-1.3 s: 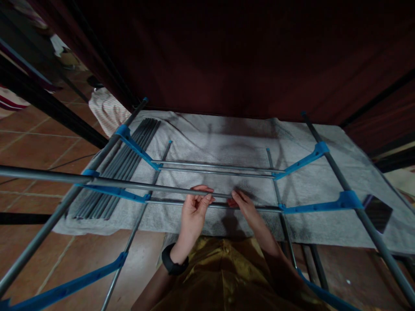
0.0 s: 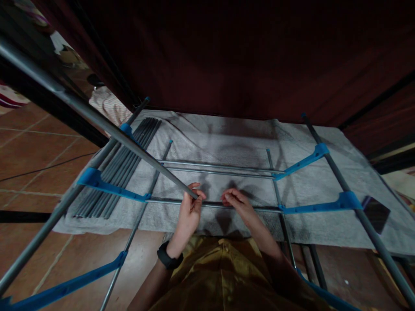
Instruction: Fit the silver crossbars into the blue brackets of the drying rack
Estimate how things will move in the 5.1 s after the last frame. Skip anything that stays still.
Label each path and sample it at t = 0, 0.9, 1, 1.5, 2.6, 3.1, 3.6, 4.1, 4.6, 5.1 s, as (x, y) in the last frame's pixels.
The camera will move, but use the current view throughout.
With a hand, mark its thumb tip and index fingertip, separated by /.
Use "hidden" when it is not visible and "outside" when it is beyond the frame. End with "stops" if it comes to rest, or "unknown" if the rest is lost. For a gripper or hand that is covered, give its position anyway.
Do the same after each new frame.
silver metal crossbar: (148, 158) (216, 190) (214, 190) (211, 193) (211, 187) (212, 184) (212, 183) (212, 183) (205, 182) (207, 183)
left hand: (202, 197)/(200, 188) (161, 204)/(168, 200) (160, 205)/(167, 200) (161, 204)/(169, 199) (167, 184)/(133, 175) (176, 181)/(169, 178) (179, 179)/(173, 184) (177, 177)/(173, 184) (190, 182)/(186, 182) (204, 184)/(200, 183)
right hand: (226, 194)/(224, 197) (257, 185)/(256, 180) (257, 186)/(257, 181) (268, 185)/(267, 185) (272, 191)/(282, 188) (272, 191)/(280, 189) (274, 190)/(281, 189) (276, 190)/(280, 189) stops

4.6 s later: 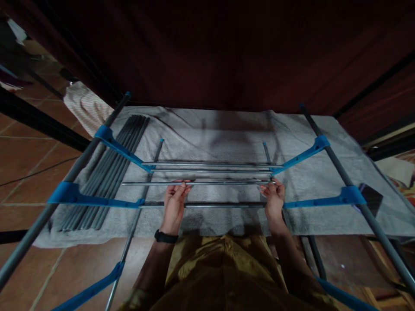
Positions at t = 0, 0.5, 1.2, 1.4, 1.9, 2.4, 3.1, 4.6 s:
silver metal crossbar: (202, 183) (203, 183) (202, 184) (202, 184) (201, 185) (205, 184) (207, 184) (211, 184)
left hand: (185, 184)/(181, 184) (200, 185)/(196, 184) (204, 187)/(198, 184) (203, 185)/(199, 184) (202, 185)/(199, 185) (197, 184)/(195, 182) (196, 183)/(195, 185) (187, 182)/(192, 182)

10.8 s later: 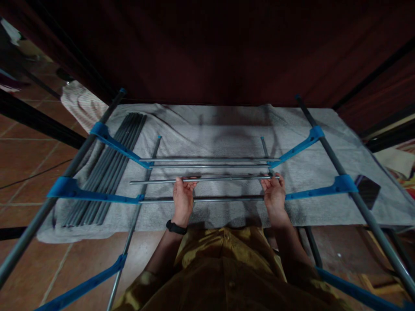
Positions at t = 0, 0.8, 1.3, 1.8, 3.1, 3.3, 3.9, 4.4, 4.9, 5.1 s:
left hand: (177, 178)/(186, 180) (171, 178)/(182, 176) (155, 179)/(160, 176) (156, 177)/(162, 180) (171, 177)/(169, 178) (174, 178)/(171, 179) (177, 179)/(174, 180) (178, 179)/(174, 183) (185, 179)/(180, 179) (191, 180)/(186, 179)

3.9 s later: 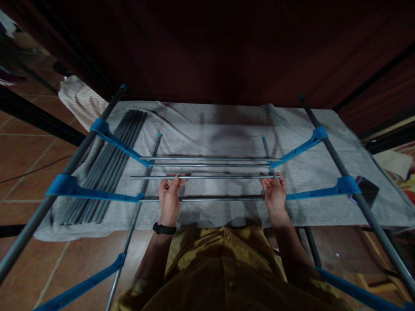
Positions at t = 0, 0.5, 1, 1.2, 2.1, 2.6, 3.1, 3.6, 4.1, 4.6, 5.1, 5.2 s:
silver metal crossbar: (206, 177) (206, 177) (204, 177) (203, 177) (198, 176) (194, 175) (189, 175) (181, 175) (173, 175) (166, 173) (162, 171) (162, 171)
left hand: (178, 177)/(175, 179) (179, 177)/(175, 181) (186, 178)/(182, 178) (192, 179)/(187, 178) (211, 178)/(205, 175) (214, 177)/(208, 175) (216, 178)/(211, 175) (214, 177)/(209, 175) (211, 178)/(207, 174) (211, 177)/(208, 174) (214, 178)/(210, 175) (215, 179)/(210, 175)
right hand: (273, 178)/(279, 174) (273, 178)/(278, 174) (272, 178)/(278, 175) (272, 177)/(277, 174) (269, 178)/(274, 176) (268, 179)/(273, 176) (267, 179)/(271, 176) (260, 179)/(265, 174) (255, 178)/(259, 173) (250, 180)/(252, 176) (245, 182)/(246, 179) (244, 183)/(245, 180)

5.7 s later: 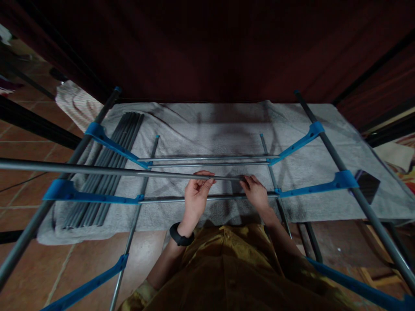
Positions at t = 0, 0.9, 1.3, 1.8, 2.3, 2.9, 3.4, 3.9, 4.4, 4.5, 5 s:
silver metal crossbar: (158, 174) (159, 152) (158, 153) (200, 120) (240, 154) (218, 172) (211, 179) stops
left hand: (214, 179)/(210, 176) (216, 183)/(212, 175) (219, 188)/(218, 184) (196, 184)/(199, 182) (177, 188)/(184, 179) (164, 194)/(173, 184) (158, 196)/(167, 187) (156, 188)/(159, 183) (152, 182)/(142, 181) (151, 182)/(139, 181) (154, 178)/(152, 181)
right hand: (242, 182)/(242, 178) (226, 191)/(222, 188) (219, 193)/(215, 190) (234, 183)/(230, 178) (246, 177)/(245, 170) (253, 177)/(252, 171) (259, 175)/(260, 171) (266, 173)/(268, 175) stops

